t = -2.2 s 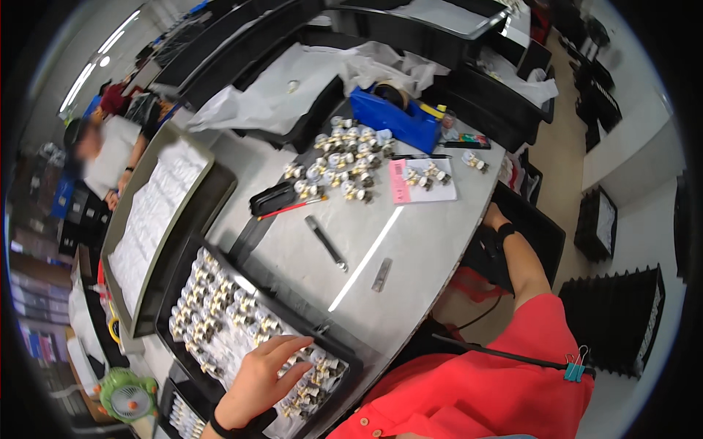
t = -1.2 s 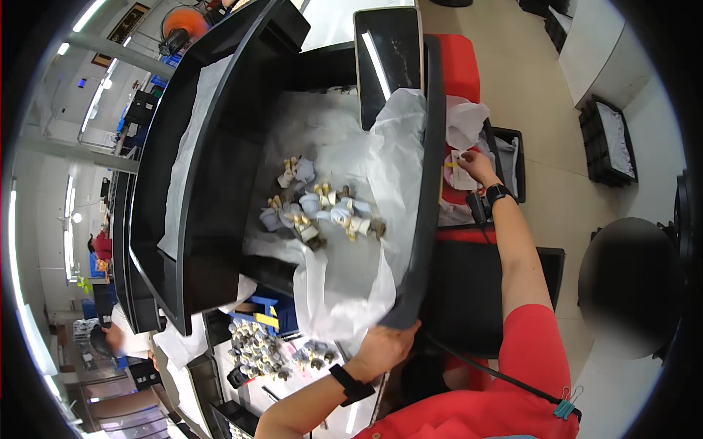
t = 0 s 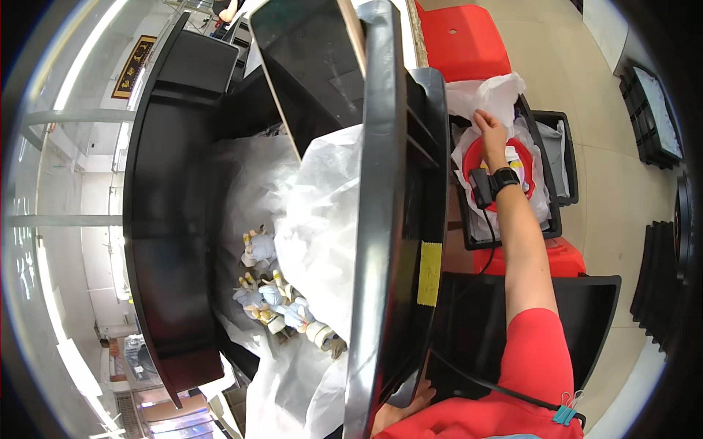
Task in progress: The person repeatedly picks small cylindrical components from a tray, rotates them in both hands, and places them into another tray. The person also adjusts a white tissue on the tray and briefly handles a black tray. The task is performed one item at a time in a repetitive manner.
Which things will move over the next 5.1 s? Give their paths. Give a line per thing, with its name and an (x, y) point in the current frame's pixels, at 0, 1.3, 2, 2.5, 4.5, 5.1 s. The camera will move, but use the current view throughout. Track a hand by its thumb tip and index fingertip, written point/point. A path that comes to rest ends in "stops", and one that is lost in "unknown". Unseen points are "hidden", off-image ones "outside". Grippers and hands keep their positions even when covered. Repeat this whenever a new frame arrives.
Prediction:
crumpled white tissue: (489, 99) outside (186, 409) (214, 289) (221, 320) (221, 320)
flat white liner sheet: hidden hidden hidden hidden (527, 385) (534, 341)
left hand: (426, 399)/(435, 388) outside outside outside (467, 414)/(490, 404) (489, 362)/(490, 335)
right hand: (474, 115)/(477, 109) outside (212, 379)/(190, 375) (245, 296)/(266, 263) (595, 365)/(590, 355) (587, 353)/(586, 345)

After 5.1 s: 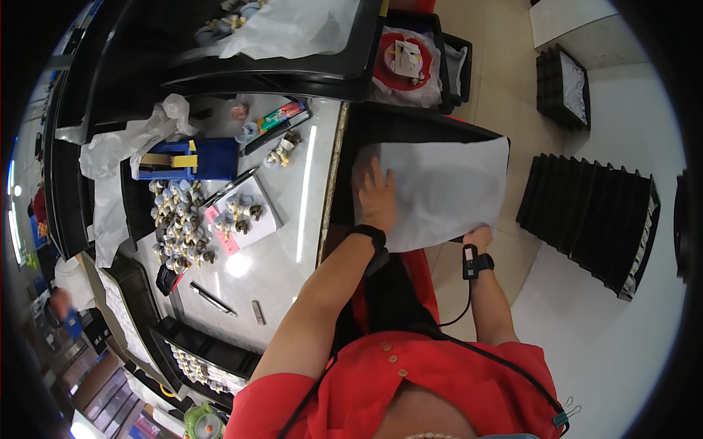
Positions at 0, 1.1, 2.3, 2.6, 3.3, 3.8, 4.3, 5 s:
flat white liner sheet: (431, 192) (421, 174) (419, 169) (420, 169) (410, 278) stops
black plastic tray: (423, 170) (423, 170) (417, 168) (422, 169) (417, 224) stops
left hand: (392, 200)/(390, 173) (380, 194)/(386, 169) (398, 207)/(386, 168) (426, 252)/(426, 219) (341, 371)/(325, 361) (350, 384)/(333, 377) (351, 405)/(330, 400) (257, 425)/(247, 415)
right hand: (483, 221)/(480, 215) (418, 197)/(434, 161) (450, 215)/(459, 167) (446, 197)/(456, 153) (389, 190)/(383, 169) (354, 415)/(340, 423) outside (270, 433)/(264, 428)

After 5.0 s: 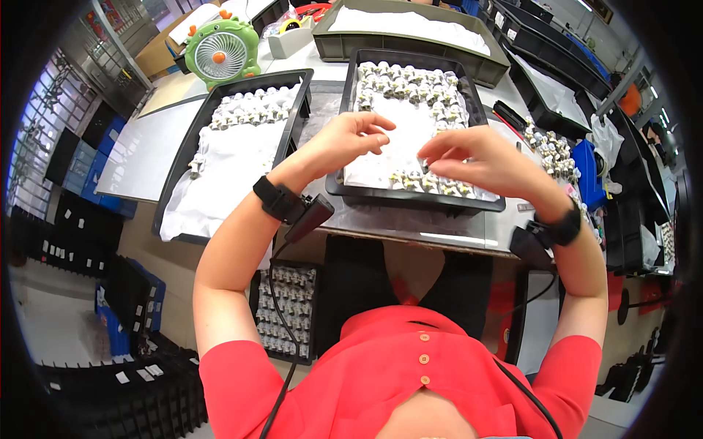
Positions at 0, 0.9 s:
left hand: (388, 141)/(393, 132) (363, 110)/(367, 100)
right hand: (439, 171)/(429, 159) (375, 132)/(361, 83)

